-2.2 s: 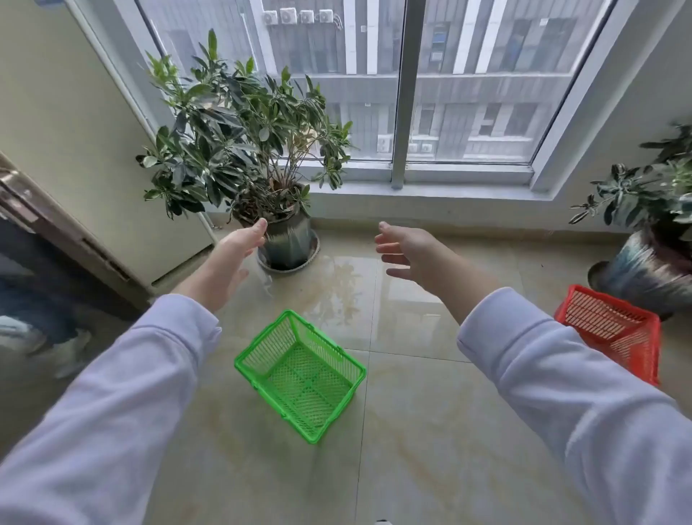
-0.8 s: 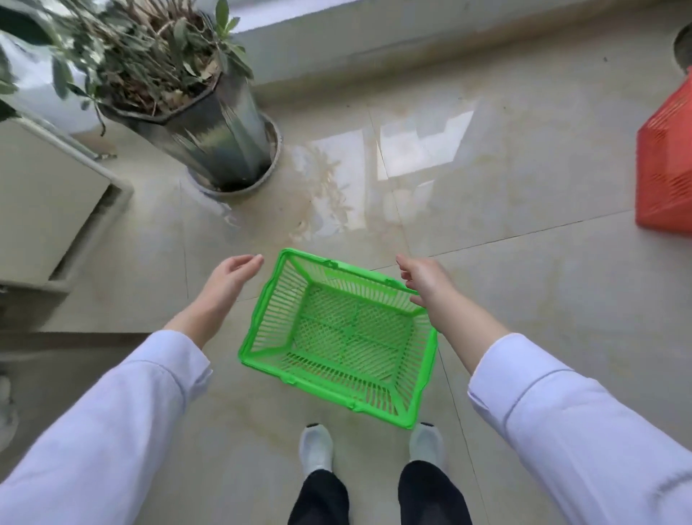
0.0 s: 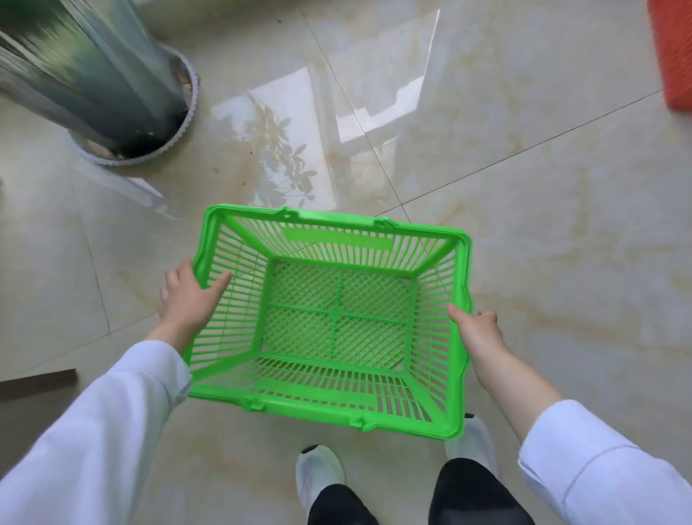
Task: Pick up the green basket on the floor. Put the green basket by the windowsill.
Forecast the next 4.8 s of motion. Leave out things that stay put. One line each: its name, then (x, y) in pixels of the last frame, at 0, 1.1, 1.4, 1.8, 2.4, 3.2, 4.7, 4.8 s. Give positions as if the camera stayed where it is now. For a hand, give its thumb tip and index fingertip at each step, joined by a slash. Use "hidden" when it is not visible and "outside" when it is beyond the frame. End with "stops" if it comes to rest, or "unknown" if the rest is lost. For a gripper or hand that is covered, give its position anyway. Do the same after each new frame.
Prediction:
green plastic basket: (333, 319) (301, 321) (302, 321) (299, 327) (241, 295) (595, 62) outside outside
left hand: (227, 271)/(188, 260) (161, 357)/(169, 371) (159, 362)/(174, 370) (149, 372)/(158, 376) outside/(10, 363) (242, 96)/(250, 133) outside outside
right hand: (445, 303)/(473, 314) (390, 269)/(421, 269) (404, 262)/(420, 270) (410, 258)/(417, 265) (439, 192)/(440, 207) outside outside outside

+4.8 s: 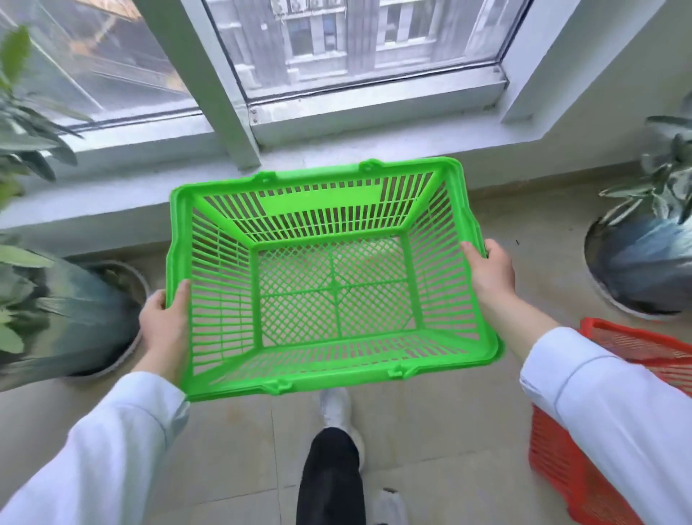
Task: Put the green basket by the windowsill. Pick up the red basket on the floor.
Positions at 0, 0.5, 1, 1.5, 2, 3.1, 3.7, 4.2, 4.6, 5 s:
green plastic basket: (333, 280) (342, 237) (342, 255) (342, 249) stops
left hand: (184, 281)/(188, 294) (230, 245)/(232, 260) (253, 261)/(254, 276) (263, 254)/(266, 263) (262, 252)/(263, 266) (258, 226)/(244, 236) (353, 229)/(342, 239) (549, 336)/(532, 343) outside/(681, 410) outside
right hand: (464, 240)/(463, 252) (439, 204)/(440, 211) (419, 229)/(422, 238) (411, 223)/(413, 230) (409, 224)/(411, 231) (406, 191)/(426, 195) (484, 238)/(491, 248) (683, 397)/(657, 400) outside outside

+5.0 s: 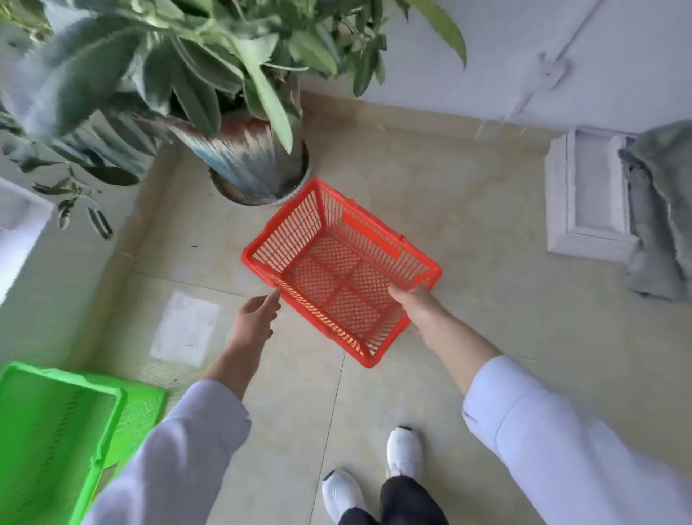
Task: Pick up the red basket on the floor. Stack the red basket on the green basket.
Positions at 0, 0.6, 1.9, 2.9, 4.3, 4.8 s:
red plastic basket: (341, 272) (341, 277) (339, 299) (279, 385) outside outside
left hand: (278, 290)/(280, 299) (279, 261)/(262, 265) (261, 278)/(249, 269) (120, 435)/(123, 449) outside outside
right hand: (384, 288)/(385, 291) (391, 311)/(409, 319) (407, 331)/(412, 334) (393, 388)/(398, 390) outside outside

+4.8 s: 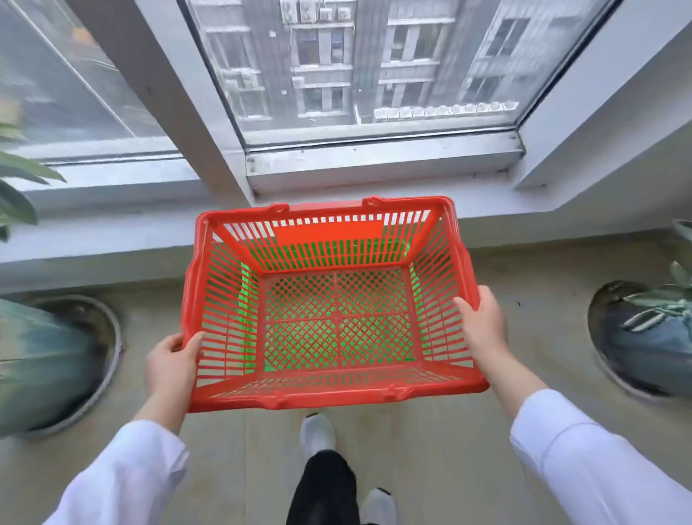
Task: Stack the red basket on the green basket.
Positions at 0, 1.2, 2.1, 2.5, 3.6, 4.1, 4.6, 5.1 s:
red plastic basket: (336, 308) (331, 303) (334, 317) (334, 319) (335, 316) (334, 316) (331, 316) (322, 319)
left hand: (202, 331)/(198, 333) (241, 326)/(235, 329) (243, 344)/(247, 347) (245, 361)/(252, 364) (244, 289)/(249, 300) (243, 282)/(250, 294) (231, 310)/(231, 324) (246, 367)/(253, 376)
right hand: (457, 299)/(460, 300) (420, 293)/(421, 293) (422, 313)/(424, 316) (423, 317)/(416, 324) (410, 262)/(405, 277) (408, 262)/(403, 273) (386, 243)/(400, 247) (289, 249)/(301, 254)

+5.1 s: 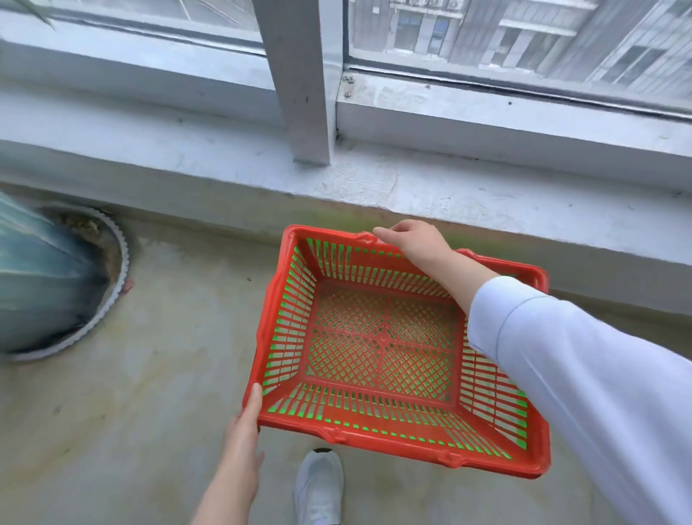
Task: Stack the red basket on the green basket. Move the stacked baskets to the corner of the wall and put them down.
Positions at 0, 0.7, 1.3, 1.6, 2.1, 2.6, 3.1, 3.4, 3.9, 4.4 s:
green plastic basket: (387, 345) (387, 345) (387, 345) (387, 345) (387, 345) (387, 345) (387, 345) (386, 341) (390, 349) (406, 376)
red plastic basket: (387, 344) (376, 346) (397, 347) (403, 347) (401, 346) (404, 348) (408, 349) (405, 348) (408, 357) (435, 400)
left hand: (258, 380)/(264, 389) (291, 407)/(291, 409) (481, 479)/(447, 459) (507, 460)/(482, 458) (503, 463)/(478, 461) (341, 417)/(327, 415) (275, 336)/(232, 334) (277, 307)/(271, 327) (272, 316)/(268, 337) (243, 352)/(245, 383)
right hand: (372, 225)/(381, 238) (346, 233)/(367, 238) (456, 256)/(471, 250) (505, 261)/(507, 263) (510, 259)/(512, 257) (513, 325)/(531, 333) (518, 367)/(531, 379) (529, 370)/(526, 386) (547, 375)/(534, 391) (644, 419)/(606, 433)

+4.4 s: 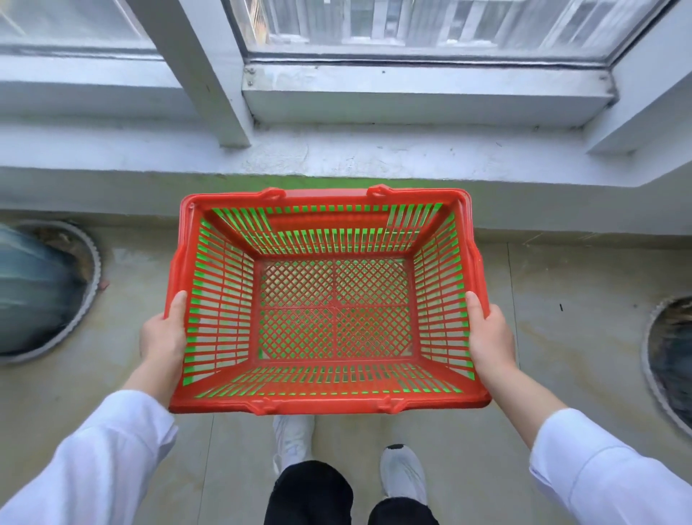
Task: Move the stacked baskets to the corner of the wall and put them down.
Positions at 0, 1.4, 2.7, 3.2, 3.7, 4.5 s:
green plastic basket: (332, 305) outside outside outside outside outside
red plastic basket: (332, 303) outside hidden outside outside outside
left hand: (182, 287)/(194, 318) outside outside outside outside outside
right hand: (472, 286)/(466, 310) outside unknown

